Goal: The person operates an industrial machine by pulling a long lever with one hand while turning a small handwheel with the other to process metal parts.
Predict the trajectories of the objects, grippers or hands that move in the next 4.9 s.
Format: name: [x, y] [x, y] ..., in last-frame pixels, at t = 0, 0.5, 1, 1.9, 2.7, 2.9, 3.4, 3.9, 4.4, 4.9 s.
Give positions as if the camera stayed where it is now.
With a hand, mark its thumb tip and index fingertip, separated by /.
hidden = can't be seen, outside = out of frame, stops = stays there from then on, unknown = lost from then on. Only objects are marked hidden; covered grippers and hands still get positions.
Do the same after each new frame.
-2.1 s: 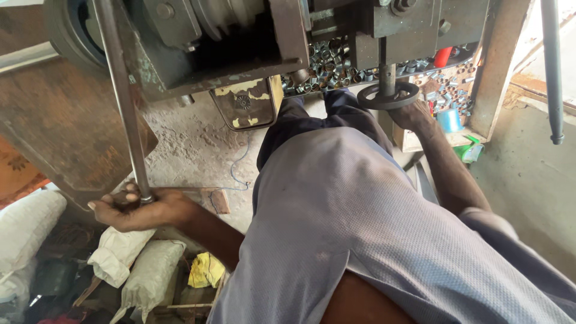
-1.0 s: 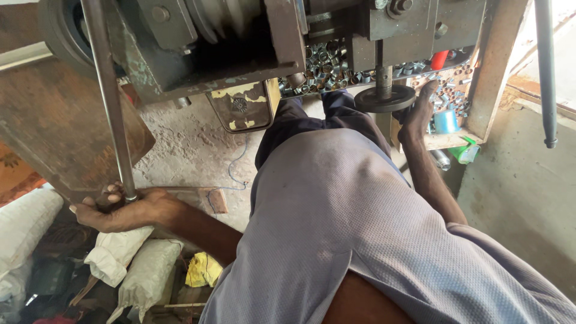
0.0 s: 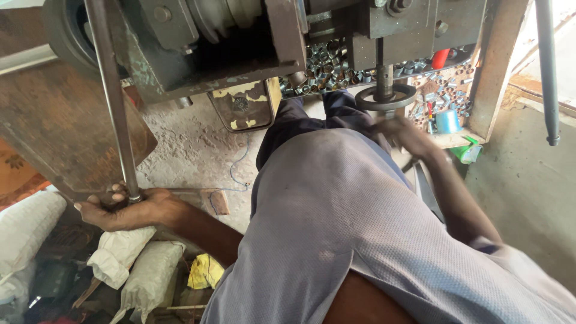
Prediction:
left hand: [82, 210]/[97, 202] [79, 208]/[94, 202] [81, 213]/[94, 203] [84, 210]/[98, 203] [89, 213]/[107, 207] [75, 208]/[95, 203] [80, 210]/[93, 201] [81, 210]/[96, 203] [77, 209]/[93, 200] [91, 207]/[109, 202]
right hand: [382, 119]/[375, 121] [355, 116]/[359, 114] [389, 106]/[375, 113] [402, 97]/[385, 113] [372, 99]/[369, 93] [355, 115]/[359, 118] [393, 105]/[377, 109] [438, 84]/[400, 90] [351, 101]/[357, 110] [368, 99]/[369, 94]

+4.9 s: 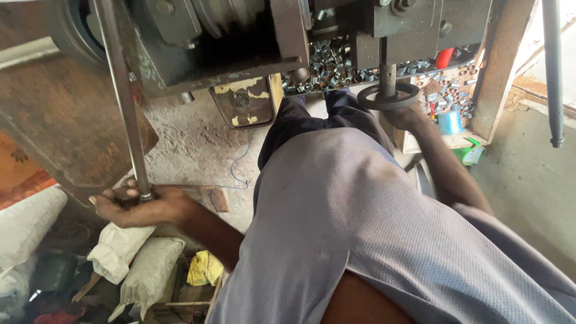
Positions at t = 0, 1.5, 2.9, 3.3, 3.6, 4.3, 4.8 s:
left hand: [93, 203]/[111, 198] [86, 206]/[100, 199] [80, 205]/[97, 200] [83, 203]/[99, 197] [84, 204]/[99, 195] [85, 202]/[100, 193] [93, 205]/[109, 199]
right hand: [372, 100]/[372, 95] [447, 82]/[412, 102] [393, 99]/[390, 97] [437, 85]/[402, 94] [443, 83]/[405, 90] [395, 95]/[386, 100] [377, 99]/[379, 93]

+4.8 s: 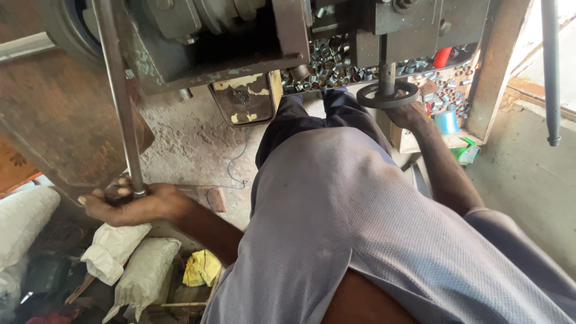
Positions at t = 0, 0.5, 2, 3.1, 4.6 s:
long steel lever: [121, 94] [113, 95] [113, 93] [114, 95] [120, 82]
left hand: [85, 203]/[101, 197] [71, 202]/[91, 197] [75, 202]/[92, 195] [73, 203]/[88, 197] [92, 204]/[106, 196]
right hand: [374, 101]/[376, 95] [373, 103]/[368, 93] [378, 115]/[363, 122] [429, 89]/[398, 92] [384, 105]/[376, 97]

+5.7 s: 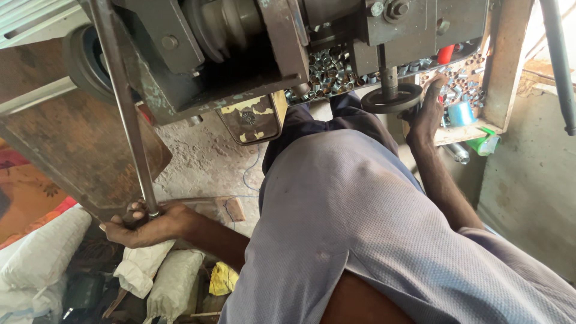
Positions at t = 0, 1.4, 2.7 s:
long steel lever: [126, 108] [126, 105] [102, 89]
small dark handwheel: [392, 98] [391, 96] [358, 93]
left hand: [105, 228]/[113, 219] [104, 228]/[121, 220] [147, 182]/[165, 181]
right hand: [443, 86]/[406, 91] [363, 106]/[362, 108] [423, 48]/[431, 40]

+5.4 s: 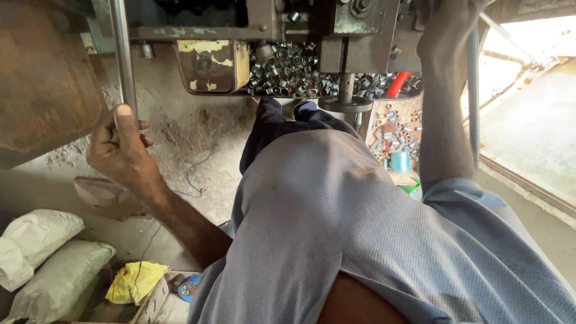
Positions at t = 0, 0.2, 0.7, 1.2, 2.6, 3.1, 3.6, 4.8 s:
long steel lever: [123, 50] [122, 40] [83, 13] [87, 1] [128, 48] [132, 45] [136, 45] [150, 102]
left hand: [121, 108]/[127, 108] [121, 110]/[127, 112] [113, 125]/[126, 129] [109, 111]/[122, 118] [131, 113]/[132, 115] [134, 114]/[136, 117] [139, 112]/[141, 115] [152, 134]/[149, 135]

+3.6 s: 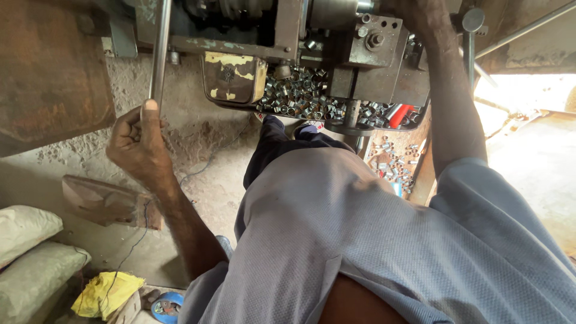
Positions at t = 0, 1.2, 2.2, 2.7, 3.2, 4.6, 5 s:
long steel lever: [161, 43] [163, 97] [164, 62] [164, 54] [161, 45] [196, 58] [199, 85]
left hand: [150, 105]/[150, 109] [158, 129]/[153, 131] [157, 118]/[154, 122] [155, 115]/[154, 120] [154, 115]/[153, 121] [192, 109]/[187, 110] [185, 126]/[182, 126]

